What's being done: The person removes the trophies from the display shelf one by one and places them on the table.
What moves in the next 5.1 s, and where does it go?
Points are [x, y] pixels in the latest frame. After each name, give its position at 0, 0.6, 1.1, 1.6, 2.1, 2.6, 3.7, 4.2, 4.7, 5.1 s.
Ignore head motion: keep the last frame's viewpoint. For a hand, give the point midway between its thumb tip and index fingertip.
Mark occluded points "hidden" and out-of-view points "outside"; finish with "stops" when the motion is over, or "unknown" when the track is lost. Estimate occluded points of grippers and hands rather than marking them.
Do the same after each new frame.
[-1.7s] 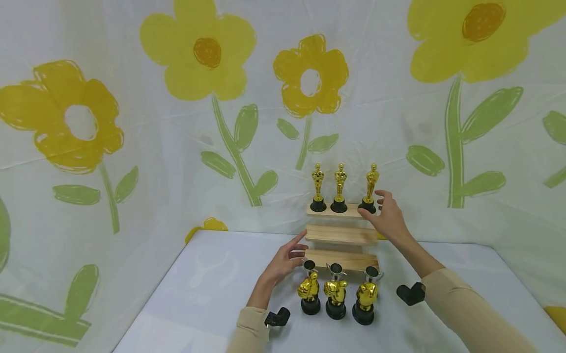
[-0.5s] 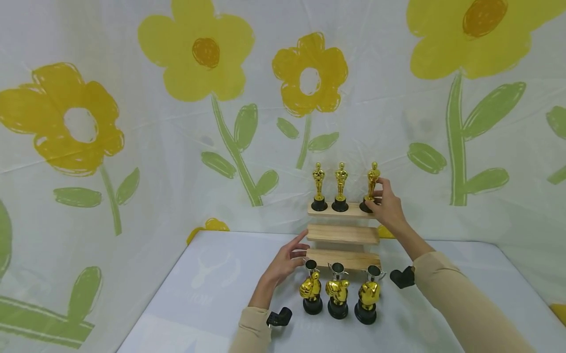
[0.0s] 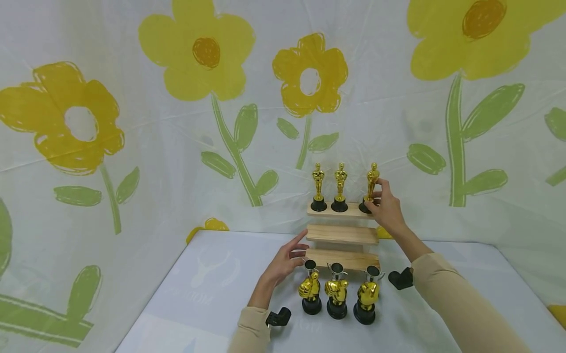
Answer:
gold figure statuette with black base: [371, 188] [368, 190] [363, 199] [349, 216] [331, 251] [319, 294] [312, 309] [309, 313] stops
right hand: [371, 191] [368, 192] [362, 202] [347, 222] [327, 257] [317, 299] [310, 315] [306, 316] stops

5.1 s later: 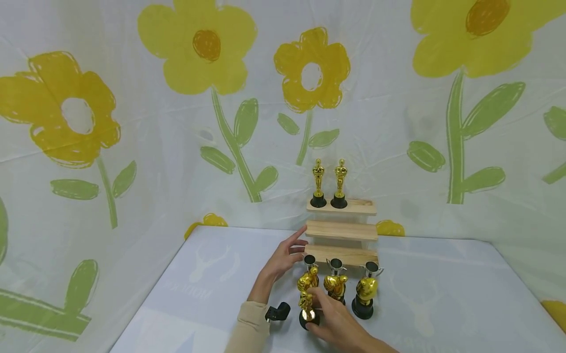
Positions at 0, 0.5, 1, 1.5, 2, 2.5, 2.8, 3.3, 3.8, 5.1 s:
right hand: [303, 312] [309, 311] [319, 292] [335, 241] [346, 205] [346, 194] [342, 186] [338, 185] [338, 187] [340, 197]

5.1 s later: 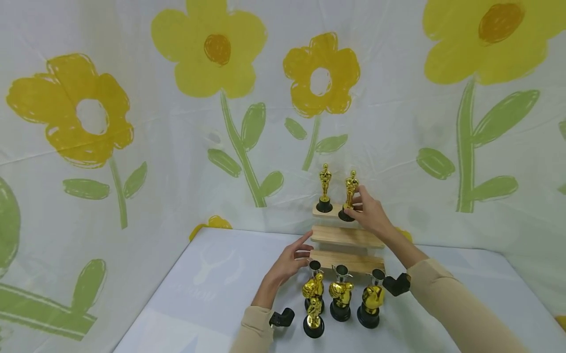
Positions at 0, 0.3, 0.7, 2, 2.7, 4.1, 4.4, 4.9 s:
gold figure statuette with black base: [350, 195] [353, 199] [349, 211] [351, 272] [341, 319] stops
right hand: [347, 202] [349, 206] [346, 223] [342, 283] [335, 322] stops

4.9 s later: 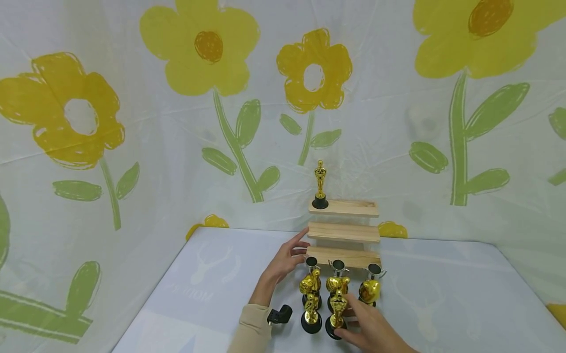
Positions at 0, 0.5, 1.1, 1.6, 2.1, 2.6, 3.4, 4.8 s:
right hand: [334, 319] [343, 307] [352, 264] [344, 221] [331, 198] [323, 188] stops

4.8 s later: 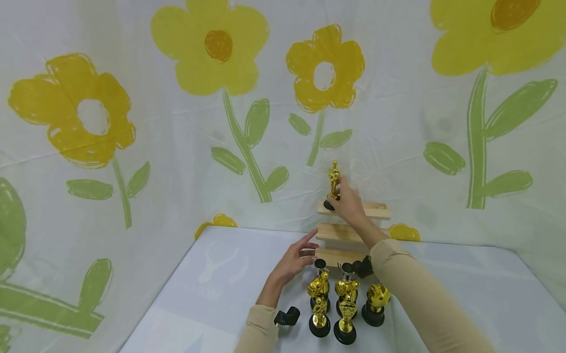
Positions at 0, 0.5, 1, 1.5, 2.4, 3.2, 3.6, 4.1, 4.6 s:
gold figure statuette with black base: [333, 185] [338, 185] [342, 190] [349, 201] [376, 250] [383, 311] [379, 326] stops
right hand: [330, 191] [333, 189] [338, 197] [344, 211] [369, 262] [374, 314] [371, 328] stops

